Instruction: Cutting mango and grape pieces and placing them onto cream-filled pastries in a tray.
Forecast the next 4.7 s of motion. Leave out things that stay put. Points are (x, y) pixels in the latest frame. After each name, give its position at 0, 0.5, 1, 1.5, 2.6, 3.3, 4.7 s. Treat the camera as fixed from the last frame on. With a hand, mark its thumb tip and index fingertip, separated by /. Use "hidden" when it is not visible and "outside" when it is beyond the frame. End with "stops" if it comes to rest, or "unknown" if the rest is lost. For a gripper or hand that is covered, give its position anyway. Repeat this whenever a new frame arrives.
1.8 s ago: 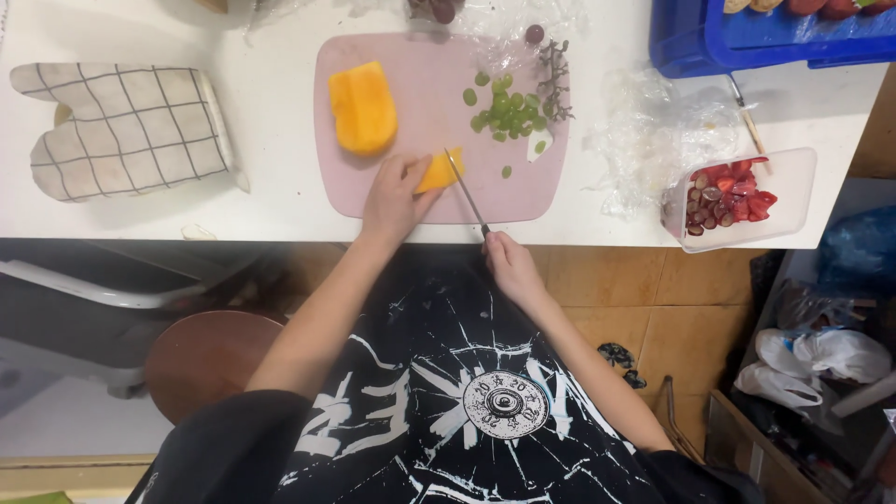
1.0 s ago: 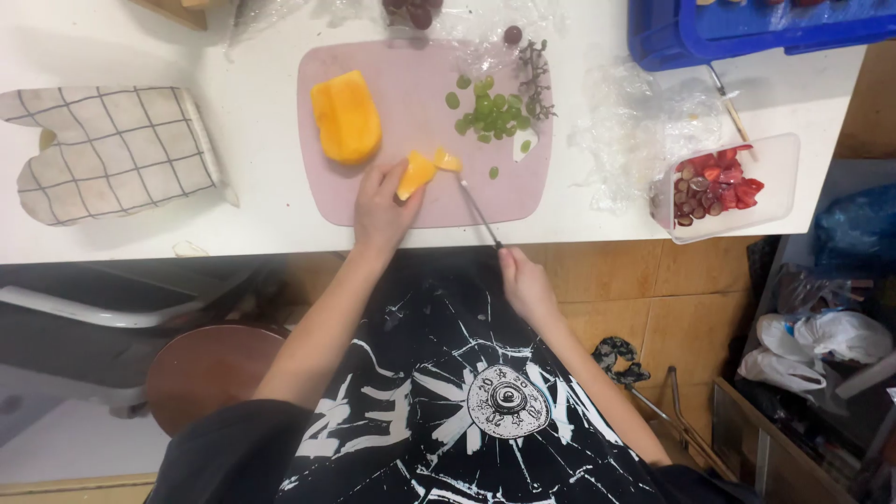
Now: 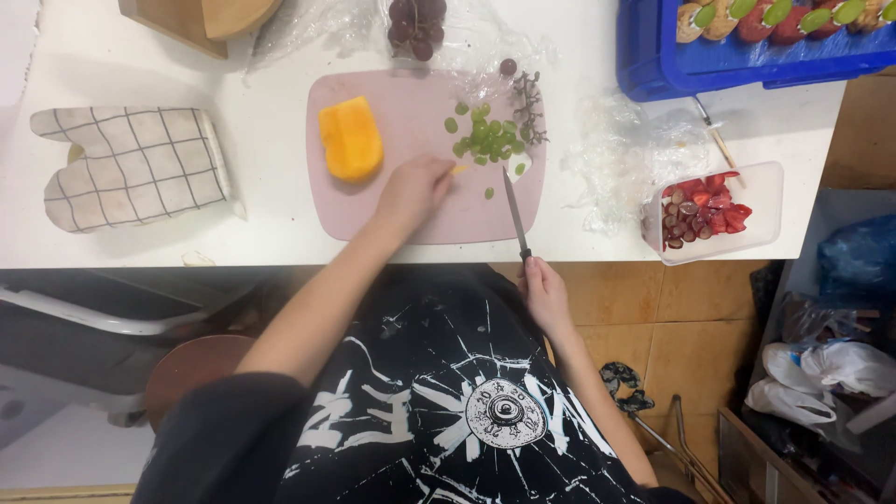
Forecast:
black-handled knife: (519, 228) (475, 225) (504, 214) (523, 216) (478, 239) (500, 236) (462, 231)
thin mango offcut: (458, 169) (464, 261) (460, 269) (495, 273) hidden hidden hidden
left hand: (448, 180)/(452, 167) (454, 244)/(454, 231) (451, 262)/(469, 252) (481, 282)/(495, 264) (430, 230)/(402, 186) (411, 224)/(413, 205) (433, 217)/(415, 180)
right hand: (531, 260)/(520, 278) (493, 247)/(486, 269) (504, 244)/(498, 256) (516, 249)/(511, 259) (489, 272)/(491, 277) (508, 269)/(509, 269) (483, 255)/(478, 269)

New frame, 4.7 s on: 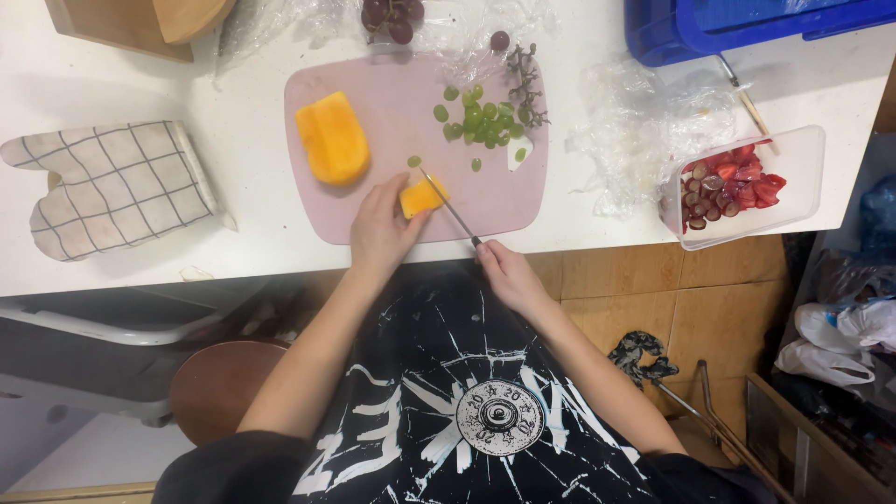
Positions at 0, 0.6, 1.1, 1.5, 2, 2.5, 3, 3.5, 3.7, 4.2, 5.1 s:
black-handled knife: (461, 223) (454, 221) (481, 233) (520, 228) (507, 226) (489, 226) (487, 229) (488, 228) (488, 228) (479, 223) (477, 237)
left hand: (427, 212)/(405, 176) (427, 209)/(409, 188) (418, 206)/(405, 182) (437, 188)/(452, 174) (452, 198)/(444, 182) (454, 193)/(443, 180) (453, 193)/(445, 181) (445, 189)/(432, 171) (442, 192)/(431, 173) (440, 184)/(430, 175) (435, 171)/(426, 158)
right hand: (483, 247)/(480, 261) (472, 244)/(481, 250) (503, 260)/(504, 268) (539, 261)/(535, 283) (525, 257)/(521, 278) (509, 256)/(508, 269) (503, 255)/(505, 263) (506, 254)/(502, 276) (504, 255)/(505, 272) (492, 246)/(499, 257) (498, 265)/(501, 278)

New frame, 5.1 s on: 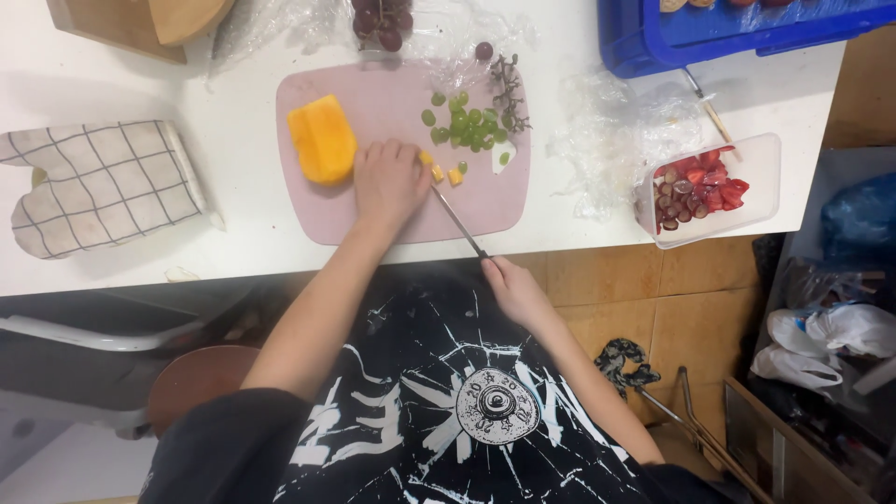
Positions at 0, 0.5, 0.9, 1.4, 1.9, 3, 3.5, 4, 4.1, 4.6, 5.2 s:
black-handled knife: (466, 234) (493, 238) (504, 231) (495, 230) (500, 228) (500, 231) (472, 217) (388, 264) stops
small mango cube: (437, 174) (437, 174) (437, 174) (437, 181) (440, 175) (462, 180) (433, 183) (433, 183) (433, 183) (412, 189) (408, 188)
narrow mango end piece: (426, 158) (424, 134) (421, 150) stops
left hand: (426, 169)/(417, 155) (419, 134)/(423, 118) (432, 184)/(431, 167) (433, 191)/(432, 177) (436, 185)/(438, 170) (455, 180)/(454, 167) (454, 179)/(452, 164) (348, 202)/(343, 196) (340, 220)/(335, 215) (356, 226)/(353, 219) (385, 212)/(385, 203)
right hand: (486, 261)/(490, 275) (510, 271)/(510, 290) (518, 257)/(517, 278) (511, 258)/(512, 273) (516, 256)/(517, 270) (517, 250)/(523, 237) (484, 218)/(496, 194) (446, 224)/(450, 211) (421, 230)/(423, 207) (402, 202)/(409, 191) (416, 206)/(415, 197)

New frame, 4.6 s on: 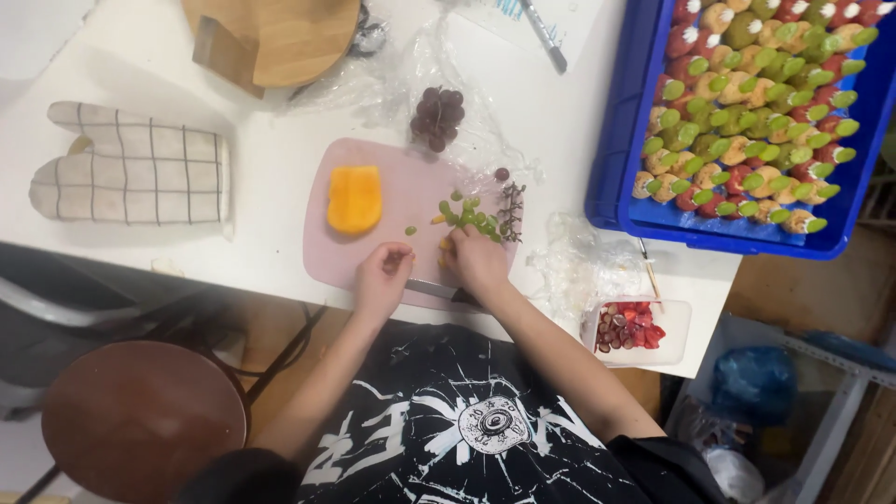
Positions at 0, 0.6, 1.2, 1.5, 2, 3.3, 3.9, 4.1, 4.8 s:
black-handled knife: (445, 291) (445, 291) (445, 291) (445, 291) (483, 307) (474, 283) (481, 287) (482, 296) (487, 291)
left hand: (409, 257)/(408, 251) (438, 253)/(439, 246) (436, 254)/(436, 247) (444, 257)/(442, 244) (443, 247)/(441, 239) (450, 251)/(447, 248) (441, 248)/(438, 243) stops
right hand: (448, 250)/(456, 243) (455, 257)/(457, 249) (450, 247)/(457, 243) (476, 277)/(486, 272) (503, 332)/(504, 322) (487, 311)/(485, 309) (492, 312)/(491, 306) (500, 324)/(505, 310) (490, 295)/(496, 280)

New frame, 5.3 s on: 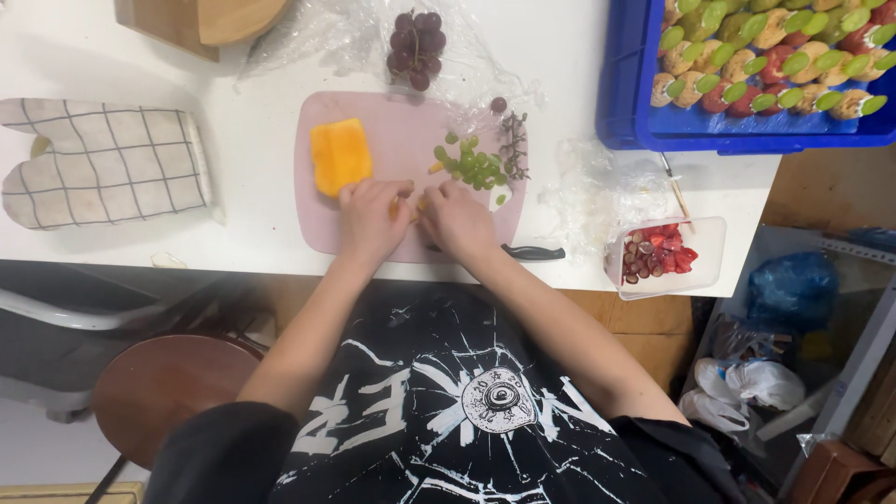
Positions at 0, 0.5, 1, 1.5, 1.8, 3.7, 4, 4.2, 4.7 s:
small mango cube: (420, 206) (471, 202) (529, 198) (596, 193) (645, 159) outside outside stops
left hand: (403, 202)/(410, 192) (416, 211)/(417, 199) (517, 229)/(524, 213) (591, 190)/(592, 182) (635, 149)/(632, 140) (646, 110)/(652, 100) (645, 117)/(651, 105) (615, 130)/(620, 116) (389, 188)/(377, 172)
right hand: (421, 215)/(430, 201) (421, 212)/(432, 200) (526, 228)/(513, 222) (607, 202)/(609, 185) (668, 158)/(676, 139) outside outside outside (527, 246)/(526, 237)

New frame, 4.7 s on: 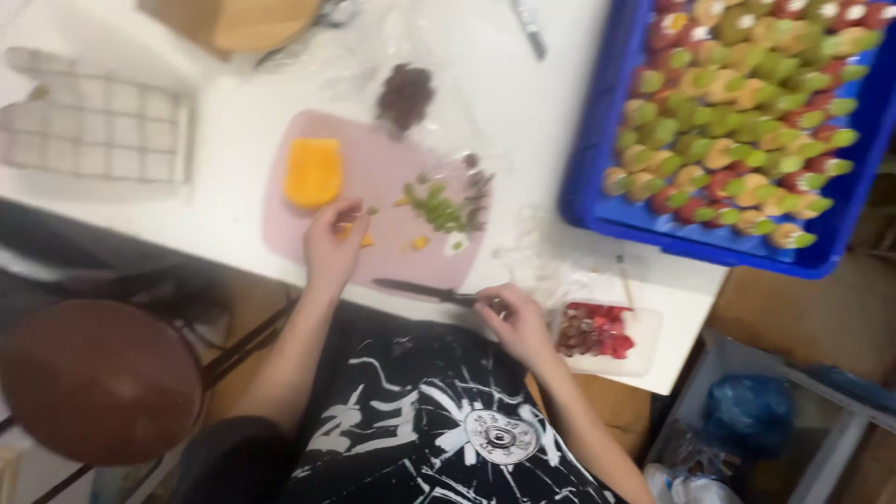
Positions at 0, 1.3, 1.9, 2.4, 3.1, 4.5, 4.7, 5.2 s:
black-handled knife: (440, 293) (440, 293) (452, 295) (484, 319) (440, 308) (446, 301) (447, 302) (454, 279)
small mango cube: (419, 242) (414, 248) (420, 259) (429, 258) (430, 255) (427, 248) hidden hidden
left hand: (365, 223)/(358, 207) (363, 236)/(366, 221) (399, 257)/(406, 249) (415, 257)/(418, 252) (423, 260)/(417, 249) (419, 251)/(422, 235) (418, 247)/(420, 234) (410, 252)/(412, 233)
right hand: (482, 307)/(483, 298) (408, 255)/(417, 246) (460, 295)/(463, 279) (473, 340)/(482, 331) (438, 332)/(430, 338) (439, 324)/(429, 328) (439, 324)/(435, 326) (448, 307)/(461, 296)

